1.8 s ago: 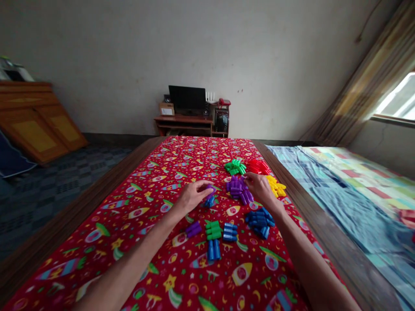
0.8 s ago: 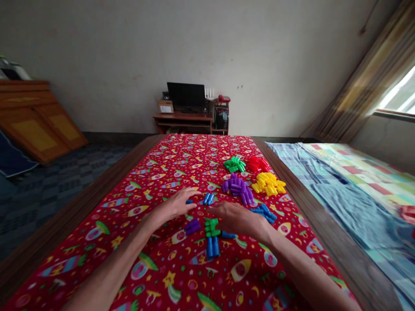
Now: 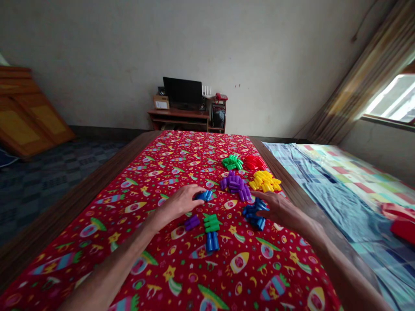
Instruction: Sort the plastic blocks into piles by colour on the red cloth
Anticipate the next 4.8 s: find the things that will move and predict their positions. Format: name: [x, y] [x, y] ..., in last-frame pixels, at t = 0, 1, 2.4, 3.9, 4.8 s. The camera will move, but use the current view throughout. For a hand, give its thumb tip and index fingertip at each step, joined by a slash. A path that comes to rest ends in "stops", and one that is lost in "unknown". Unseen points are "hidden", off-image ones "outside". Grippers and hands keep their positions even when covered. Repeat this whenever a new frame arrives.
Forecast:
blue plastic block: [199, 197] [208, 198] hidden hidden hidden
blue plastic block: [212, 242] [212, 242] [206, 234] [243, 214] hidden
green three-tube block: [211, 223] [211, 223] [201, 219] stops
left hand: [204, 202]/[208, 194] [211, 203]/[215, 192] [201, 238]/[212, 224] [198, 228]/[209, 222] [199, 227]/[208, 221]
right hand: [259, 212]/[250, 194] [235, 205]/[227, 201] [210, 244]/[206, 238] [245, 224]/[239, 220] [246, 194]/[246, 191]

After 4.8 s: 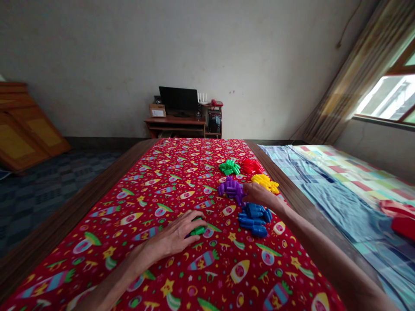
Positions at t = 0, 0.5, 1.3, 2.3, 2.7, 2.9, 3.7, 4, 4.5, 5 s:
green three-tube block: [198, 228] [198, 228] [198, 228] [196, 227] [193, 228] [198, 220] [231, 161] [230, 161] hidden hidden
purple plastic block: hidden hidden hidden hidden [180, 228] [177, 231] [190, 214] [190, 213] [192, 207] [231, 182]
left hand: [197, 236]/[207, 228] [199, 236]/[207, 229] [199, 235]/[207, 228] [197, 233]/[206, 217] [182, 236]/[182, 222] [175, 237]/[180, 224] [193, 219]/[192, 213] [193, 217]/[192, 213] [191, 209]/[187, 207] [189, 210]/[193, 212]
right hand: [245, 198]/[244, 195] [243, 190]/[241, 187] [245, 200]/[245, 197] [243, 179]/[245, 186] [197, 237]/[188, 225] [201, 225]/[191, 215] [230, 159]/[231, 162] [230, 158]/[231, 163] [201, 209]/[196, 211] [234, 185]/[230, 186]

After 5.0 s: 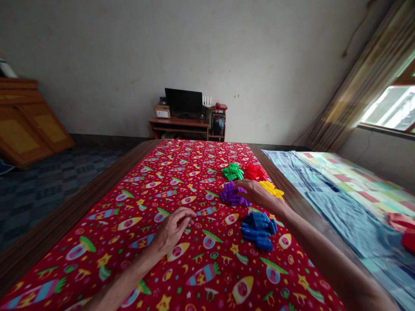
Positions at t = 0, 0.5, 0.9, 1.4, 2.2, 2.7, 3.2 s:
left hand: [191, 217]/[195, 219] [189, 218]/[195, 221] [189, 218]/[194, 221] [189, 218]/[194, 221] [187, 215]/[191, 219] [175, 212]/[180, 214] [176, 213]/[181, 213]
right hand: [238, 193]/[234, 193] [216, 234]/[222, 241] [180, 296]/[193, 289] [240, 179]/[232, 179] [218, 200]/[214, 203] [184, 234]/[185, 230] [184, 234]/[186, 230]

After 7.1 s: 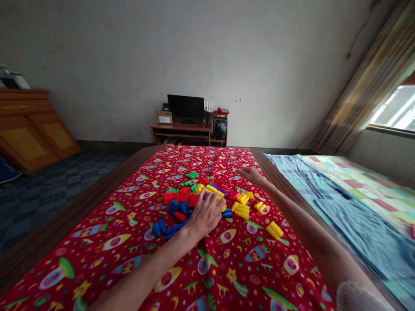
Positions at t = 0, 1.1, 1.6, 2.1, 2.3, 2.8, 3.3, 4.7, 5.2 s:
heap of multicoloured plastic blocks: [201, 203] [192, 203] [173, 222] [172, 223] [172, 224] [162, 237] [150, 233] [152, 249] [152, 243]
left hand: [220, 208]/[222, 204] [233, 200]/[235, 194] [192, 191]/[196, 188] unknown
right hand: [237, 172]/[242, 180] [265, 194]/[256, 186] [240, 175]/[237, 178] [192, 169]/[189, 179] [183, 177]/[183, 187] [197, 210]/[194, 200] [137, 228]/[138, 206] [187, 222]/[179, 211] [162, 263]/[154, 242]

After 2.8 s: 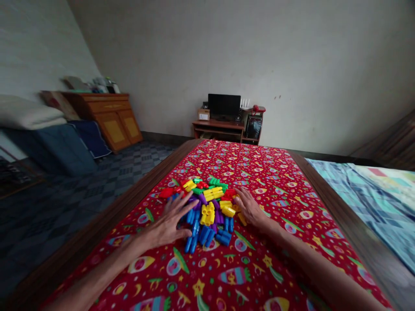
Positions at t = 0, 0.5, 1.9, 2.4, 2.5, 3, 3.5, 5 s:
heap of multicoloured plastic blocks: [206, 211] [200, 205] [201, 217] [200, 213] [201, 214] [204, 211] [207, 209] [209, 219]
left hand: [193, 231]/[198, 202] [190, 206]/[192, 189] [195, 195]/[204, 186] [191, 218]/[191, 195] [196, 204]/[197, 190] [185, 189]/[189, 184] [202, 270]/[213, 238] [213, 187]/[221, 185]
right hand: [235, 196]/[231, 188] [195, 197]/[193, 183] [229, 202]/[221, 193] [207, 229]/[202, 212] [216, 212]/[211, 199] [223, 251]/[216, 218] [228, 195]/[226, 183] [237, 170]/[236, 174]

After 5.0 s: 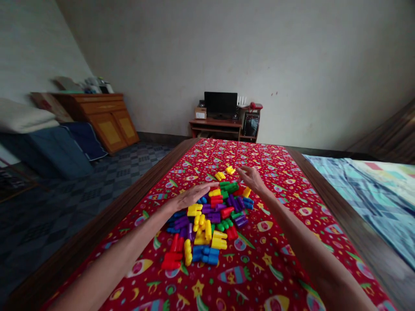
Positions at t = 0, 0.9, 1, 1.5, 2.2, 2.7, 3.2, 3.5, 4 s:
heap of multicoloured plastic blocks: [207, 220] [237, 217] [240, 219] [243, 226] [243, 203] [239, 207] [237, 210] stops
small green plastic block: hidden hidden hidden hidden hidden hidden [248, 185] [256, 184] [305, 177]
left hand: [210, 187]/[219, 185] [225, 227]/[225, 190] [225, 208]/[224, 182] [231, 182]/[237, 179] [243, 232]/[250, 205] [227, 182]/[230, 179] [218, 177]/[221, 180] [220, 180]/[222, 182] [219, 182]/[222, 183]
right hand: [235, 169]/[234, 173] [248, 190]/[242, 192] [262, 186]/[254, 188] [261, 190]/[251, 186] [254, 227]/[252, 199] [257, 191]/[249, 185] [248, 194]/[250, 195] [259, 185]/[257, 185] [308, 179]/[308, 180]

